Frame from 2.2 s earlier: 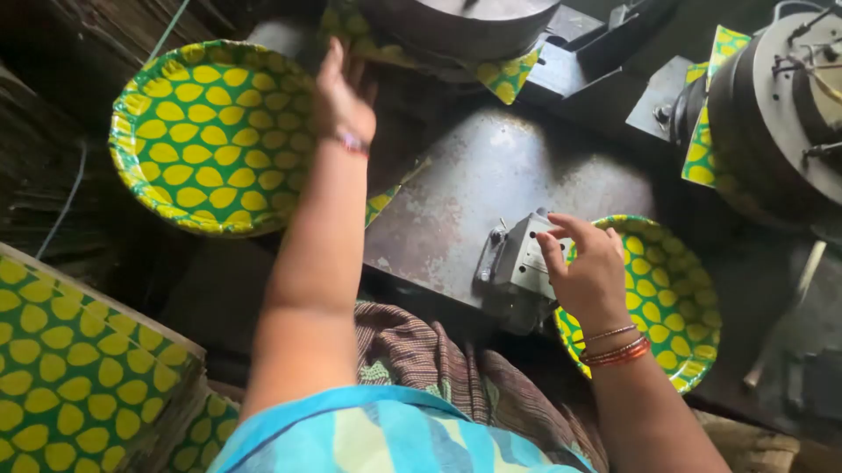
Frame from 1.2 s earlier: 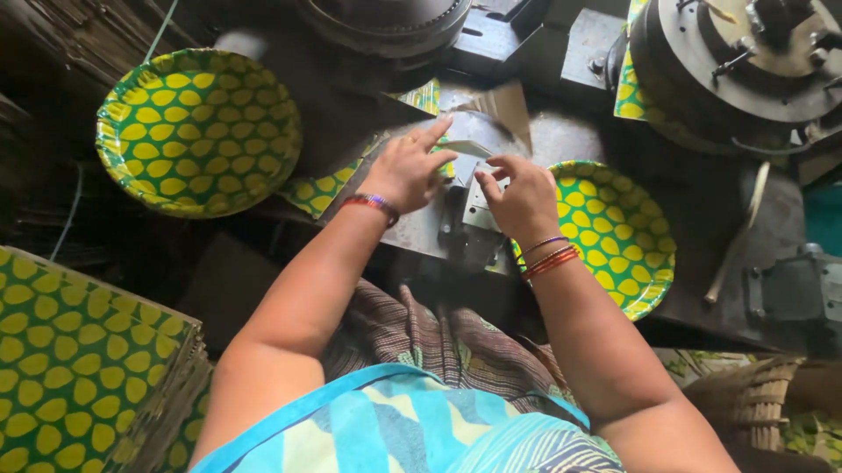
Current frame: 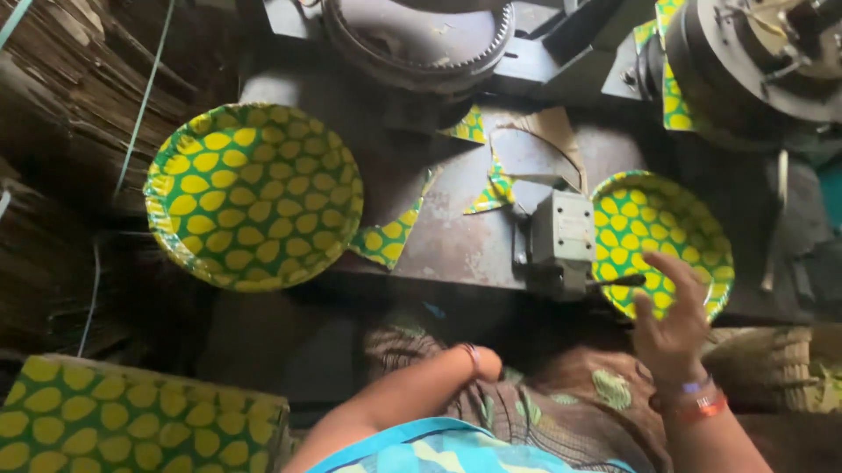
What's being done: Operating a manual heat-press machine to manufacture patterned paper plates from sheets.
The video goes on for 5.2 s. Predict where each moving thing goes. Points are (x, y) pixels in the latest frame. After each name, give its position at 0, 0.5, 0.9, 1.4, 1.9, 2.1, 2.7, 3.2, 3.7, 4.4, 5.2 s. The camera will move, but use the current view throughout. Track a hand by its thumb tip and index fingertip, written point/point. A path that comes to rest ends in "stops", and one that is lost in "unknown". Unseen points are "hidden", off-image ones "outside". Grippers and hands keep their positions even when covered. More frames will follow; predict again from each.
green and yellow paper plate: hidden hidden hidden hidden hidden hidden hidden (388, 28) (297, 108) (131, 276) (257, 184)
green and yellow patterned sheet: (145, 423) (145, 423) (145, 423) (145, 423) (145, 423) (145, 423) (145, 423) (145, 423) outside outside (395, 275)
left hand: (490, 380)/(491, 379) (530, 346)/(525, 344) (457, 378)/(457, 344) (473, 379)/(468, 376) (479, 400)/(479, 392) (478, 388)/(482, 381) (464, 364)/(467, 347) outside outside outside (234, 285)/(209, 261)
right hand: (635, 288)/(653, 257) (619, 322)/(611, 316) (592, 345)/(577, 314) (482, 385)/(476, 378) (600, 385)/(591, 366) (614, 370)/(610, 344) (620, 361)/(624, 331) (385, 109)/(384, 70) (316, 189)/(299, 185) (241, 325)/(141, 310) (578, 276)/(578, 262)

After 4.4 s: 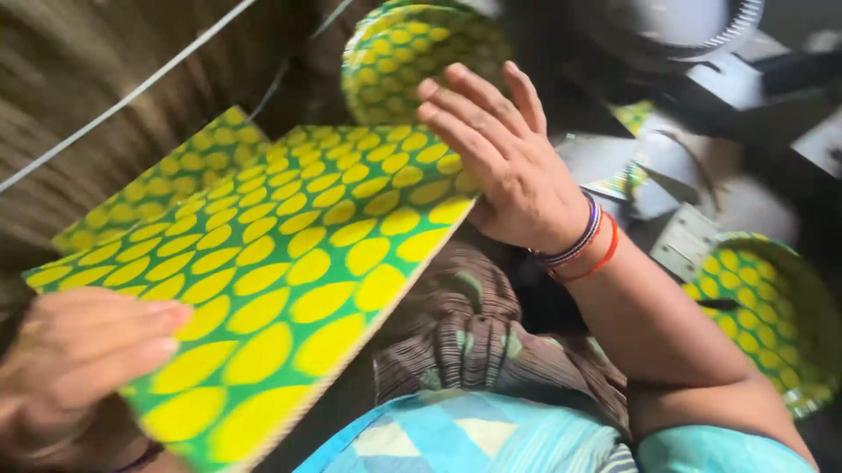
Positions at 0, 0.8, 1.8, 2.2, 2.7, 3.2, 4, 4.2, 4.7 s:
green and yellow paper plate: (432, 72) (558, 64) (490, 98) stops
green and yellow patterned sheet: (270, 269) (639, 220) (658, 31) (712, 19) (655, 35) (665, 28) (690, 52) stops
black valve lever: (717, 304) (717, 304) (717, 304) (717, 304) (717, 304) (717, 304) (686, 361) hidden hidden
left hand: (152, 360)/(134, 327) (435, 150)/(428, 116) (381, 256)/(380, 227) (420, 234)/(424, 209) (450, 351)/(463, 324) (447, 352)/(464, 327) (455, 339)/(464, 321) (454, 331)/(462, 311) (446, 312)/(454, 293)
right hand: (460, 179)/(428, 105) outside (708, 118)/(694, 100) (805, 105)/(796, 80) (688, 128)/(673, 117) (697, 113)/(682, 99) (680, 364)/(662, 346) (629, 377)/(618, 362) (619, 349)/(619, 324)

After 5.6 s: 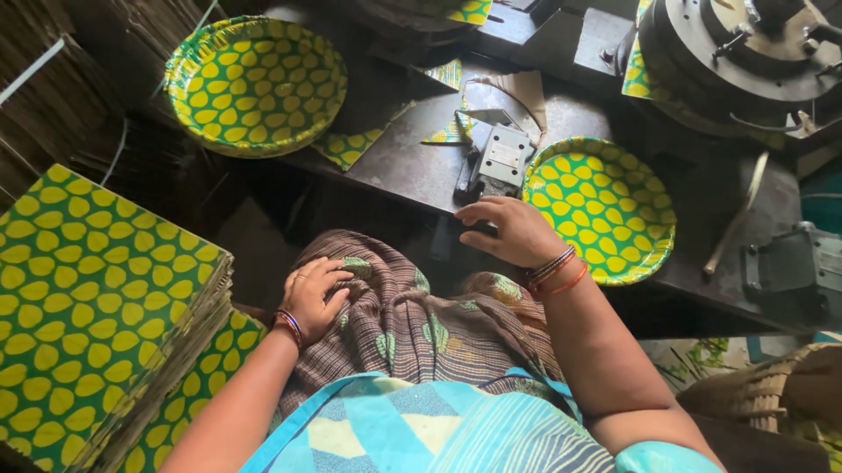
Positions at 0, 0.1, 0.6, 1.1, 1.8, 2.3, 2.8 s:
black valve lever: hidden hidden hidden hidden (497, 195) (538, 212) hidden
left hand: (345, 292)/(346, 276) (345, 291)/(347, 275) (343, 287)/(345, 271) (342, 285)/(343, 269) (341, 285)/(343, 268) (286, 291)/(277, 259) (208, 304)/(171, 275)
right hand: (462, 241)/(459, 217) (461, 239)/(458, 216) (462, 234)/(459, 212) (461, 231)/(459, 208) (487, 187)/(489, 182) (512, 143)/(513, 137) (489, 206)/(489, 197)

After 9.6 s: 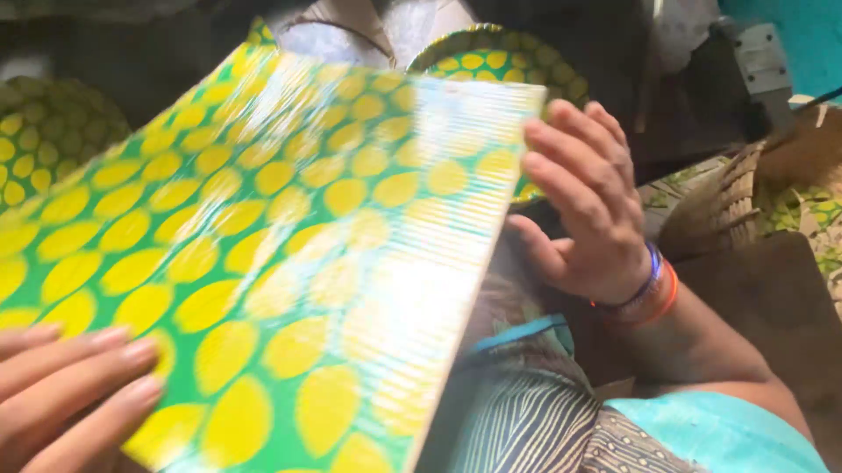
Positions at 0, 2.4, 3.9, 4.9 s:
green and yellow patterned sheet: (296, 263) outside stops
left hand: (139, 421)/(142, 389) (270, 349)/(268, 322) (282, 348)/(272, 321) (282, 344)/(273, 318)
right hand: (506, 208)/(542, 144) outside (835, 89)/(828, 88) (834, 91)/(831, 89)

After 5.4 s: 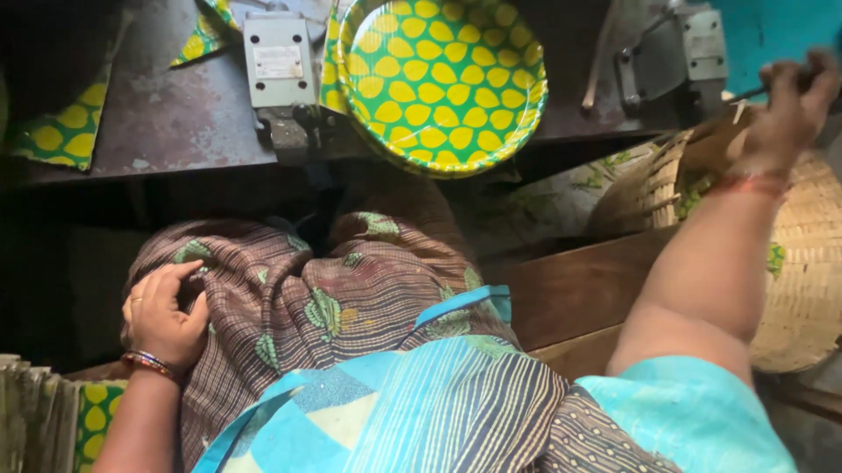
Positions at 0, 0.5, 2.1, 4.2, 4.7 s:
green and yellow paper plate: (442, 76) (463, 59) outside stops
black valve lever: (756, 91) (786, 91) hidden hidden hidden
left hand: (205, 294)/(195, 264) (375, 261)/(389, 227) outside unknown
right hand: (787, 70)/(808, 57) (512, 151)/(506, 140) (585, 75)/(585, 39) unknown

